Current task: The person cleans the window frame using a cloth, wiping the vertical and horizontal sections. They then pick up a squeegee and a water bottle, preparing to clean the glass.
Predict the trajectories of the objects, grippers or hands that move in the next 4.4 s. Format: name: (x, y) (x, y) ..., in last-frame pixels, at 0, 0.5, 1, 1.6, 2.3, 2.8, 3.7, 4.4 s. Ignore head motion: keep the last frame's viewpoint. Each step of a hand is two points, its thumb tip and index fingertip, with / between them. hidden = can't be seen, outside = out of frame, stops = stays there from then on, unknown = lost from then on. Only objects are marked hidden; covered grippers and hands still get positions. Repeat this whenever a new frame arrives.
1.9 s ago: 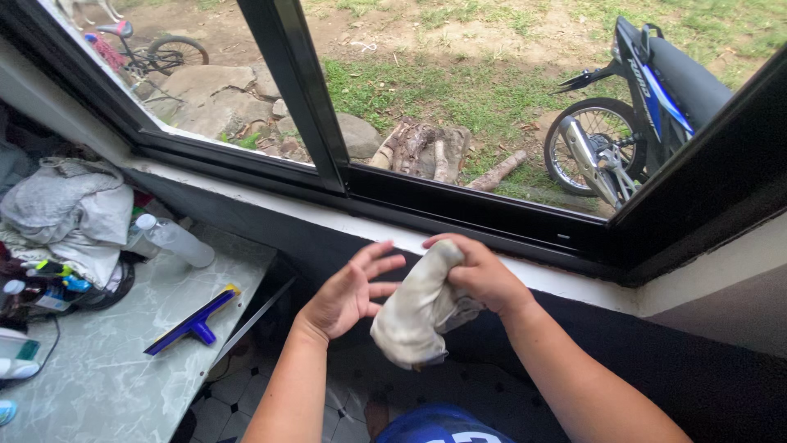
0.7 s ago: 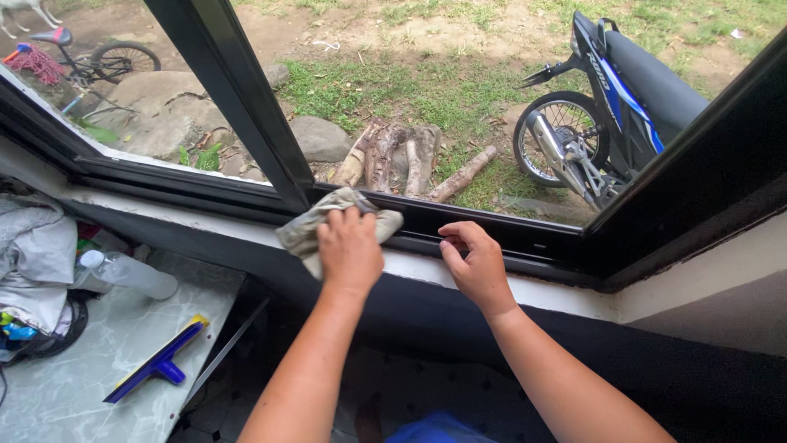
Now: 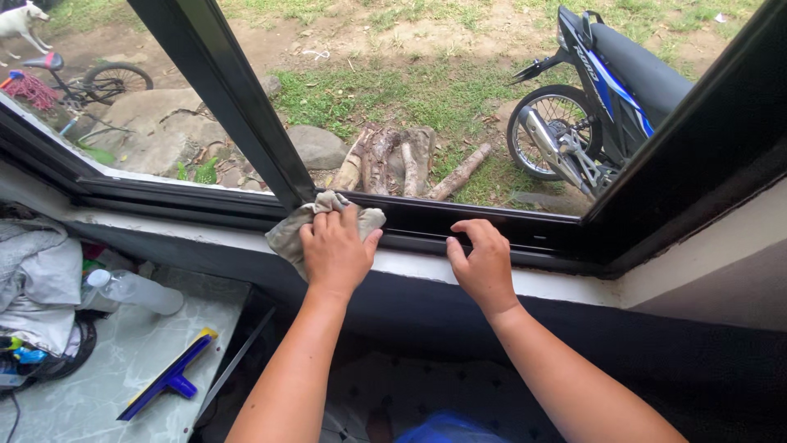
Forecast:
beige cleaning cloth: (320, 229) (351, 236) (363, 228) (337, 231) (335, 229) (389, 233) (328, 231) (403, 243)
left hand: (379, 234)/(351, 212) (411, 239)/(407, 224) (401, 252)/(403, 220) (390, 241)/(385, 220) (377, 242)/(371, 214) (438, 253)/(434, 222) (371, 252)/(367, 217) (446, 270)/(448, 228)
right hand: (449, 239)/(455, 230) (454, 236)/(456, 230) (451, 242)/(456, 233) (453, 242)/(456, 235) (461, 242)/(466, 231) (487, 232)/(487, 222) (503, 241)/(505, 235) (507, 242)/(506, 238)

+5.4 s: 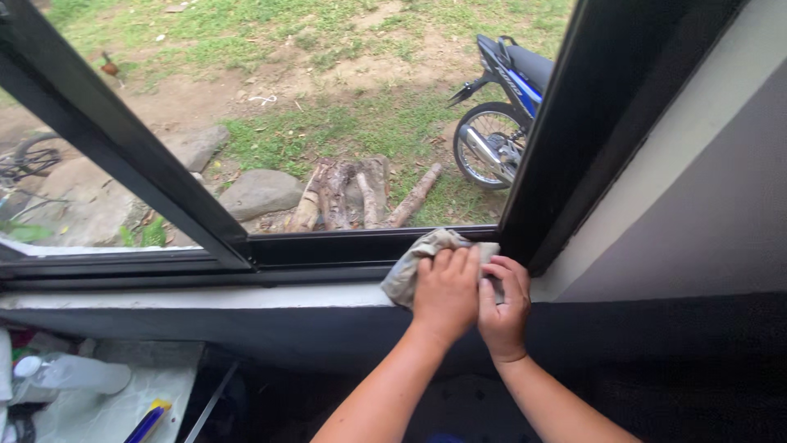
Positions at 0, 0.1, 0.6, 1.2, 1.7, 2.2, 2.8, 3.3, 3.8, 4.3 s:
beige cleaning cloth: (433, 262) (461, 264) (475, 272) (376, 283) (294, 286) (366, 269) (448, 266) (501, 273) (479, 272) (488, 268)
left hand: (476, 281)/(474, 248) (504, 285)/(504, 251) (471, 264)/(470, 238) (350, 269)/(342, 260) (274, 267)/(253, 255) (368, 252)/(347, 243) (451, 253)/(439, 231) (502, 245)/(506, 230) (400, 269)/(401, 254) (379, 270)/(379, 265)
right hand: (487, 281)/(488, 270) (511, 283)/(516, 269) (465, 283)/(487, 243) (349, 282)/(349, 249) (331, 292)/(327, 265) (378, 282)/(376, 267) (459, 272)/(457, 261) (498, 275)/(522, 244) (452, 258)/(456, 224) (475, 253)/(477, 224)

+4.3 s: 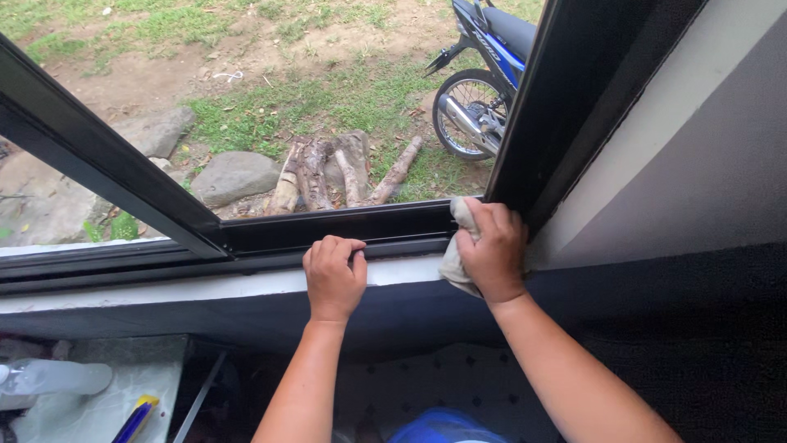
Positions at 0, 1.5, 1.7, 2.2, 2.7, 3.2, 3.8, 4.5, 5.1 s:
beige cleaning cloth: (475, 244) (387, 261) (376, 259) (388, 268) (273, 401) outside outside outside outside
left hand: (361, 252)/(361, 247) (307, 266)/(277, 224) (313, 270)/(281, 226) (283, 335)/(249, 300) outside outside outside outside outside
right hand: (460, 229)/(461, 199) (362, 247)/(363, 217) (347, 247)/(344, 216) (369, 252)/(362, 219) (271, 382)/(242, 359) outside outside outside outside

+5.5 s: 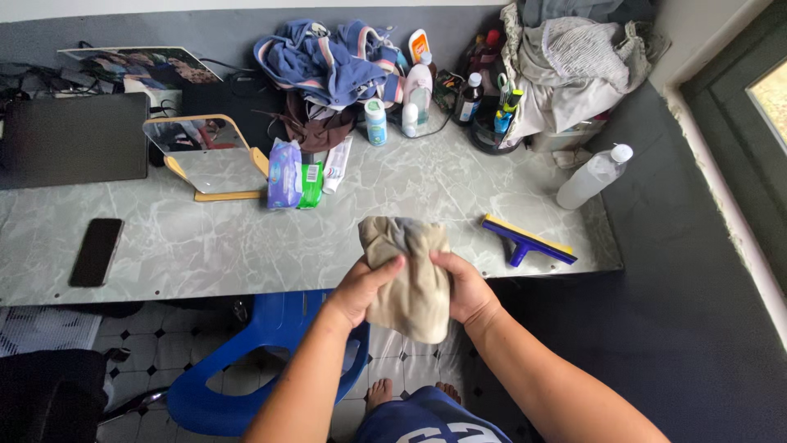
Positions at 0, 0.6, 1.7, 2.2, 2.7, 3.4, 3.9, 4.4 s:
beige cleaning cloth: (407, 276) (406, 268) (423, 256) (436, 258) (437, 268) (473, 264) (461, 278) (436, 263)
left hand: (400, 261)/(408, 247) (391, 248)/(395, 233) (430, 251)/(410, 233) (416, 232)/(417, 228) (437, 248)/(429, 232) (444, 249)/(458, 246) (453, 270)/(454, 254) (431, 257)/(431, 240)
right hand: (434, 251)/(409, 243) (433, 259)/(428, 244) (436, 278)/(433, 269) (458, 263)/(451, 245) (454, 276)/(444, 266) (479, 279)/(479, 246) (487, 282)/(483, 254) (466, 290)/(470, 280)

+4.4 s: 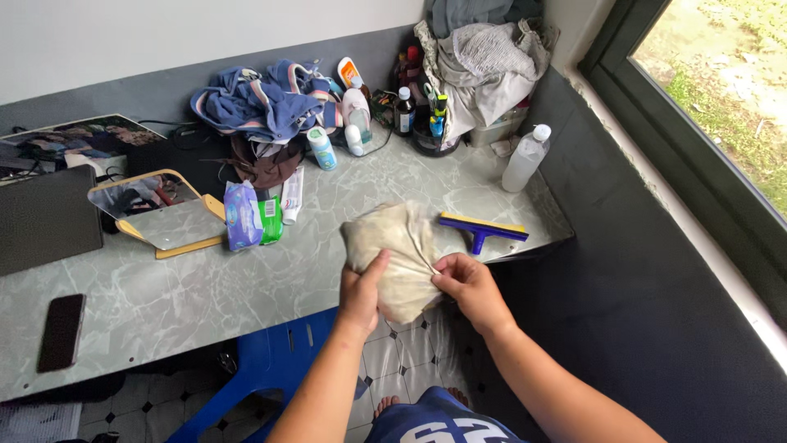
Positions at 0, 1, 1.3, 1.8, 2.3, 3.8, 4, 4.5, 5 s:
beige cleaning cloth: (396, 260) (491, 273) (549, 215) (709, 219) (633, 132) (691, 200) (698, 197) (786, 175) (741, 214)
black-framed sliding window panel: (719, 80) (719, 80) (719, 80) (719, 80) (719, 80) outside outside outside outside
left hand: (387, 254)/(385, 240) (494, 248)/(488, 230) (553, 182)/(544, 177) (760, 243)/(724, 203) (665, 134)/(640, 108) (720, 222)/(708, 184) (723, 220)/(718, 182) outside (739, 252)/outside
right hand: (430, 278)/(432, 269) (570, 270)/(567, 261) (679, 263)/(677, 253) (779, 283)/outside (747, 221)/(754, 217) outside outside outside outside

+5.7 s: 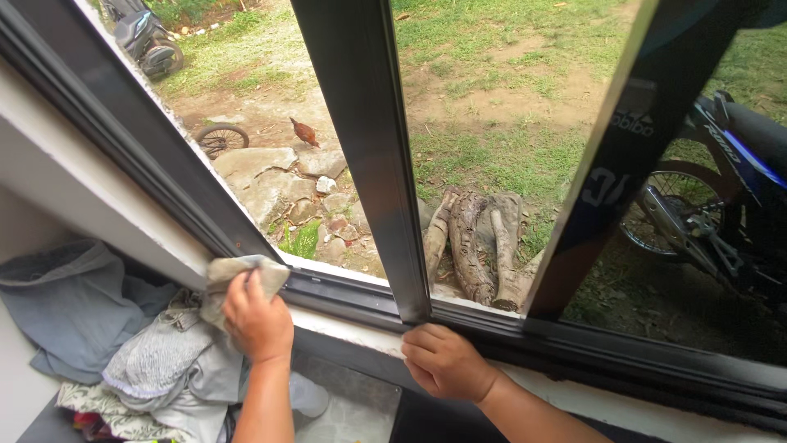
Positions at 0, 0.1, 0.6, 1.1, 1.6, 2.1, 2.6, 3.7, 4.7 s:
beige cleaning cloth: (242, 285) (257, 293) (347, 307) (287, 288) (274, 280) (338, 289) (301, 292) (293, 337) (290, 350)
black-framed sliding window panel: (603, 166) (603, 166) (603, 166) (603, 166) (603, 166) (603, 166) (603, 166) (495, 161) (362, 155)
left hand: (277, 299)/(263, 275) (285, 290)/(279, 273) (374, 285)/(378, 278) (326, 289)/(323, 277) (312, 284)/(313, 271) (371, 310)/(370, 288) (347, 303)/(335, 283) (266, 317)/(274, 311) (268, 325)/(281, 319)
right hand: (406, 361)/(401, 349) (407, 357)/(403, 348) (406, 353)/(406, 349) (400, 357)/(404, 353) (404, 355)/(409, 352) (404, 354)/(410, 350) (406, 352)/(411, 353) (364, 342)/(359, 295) (385, 345)/(373, 314)

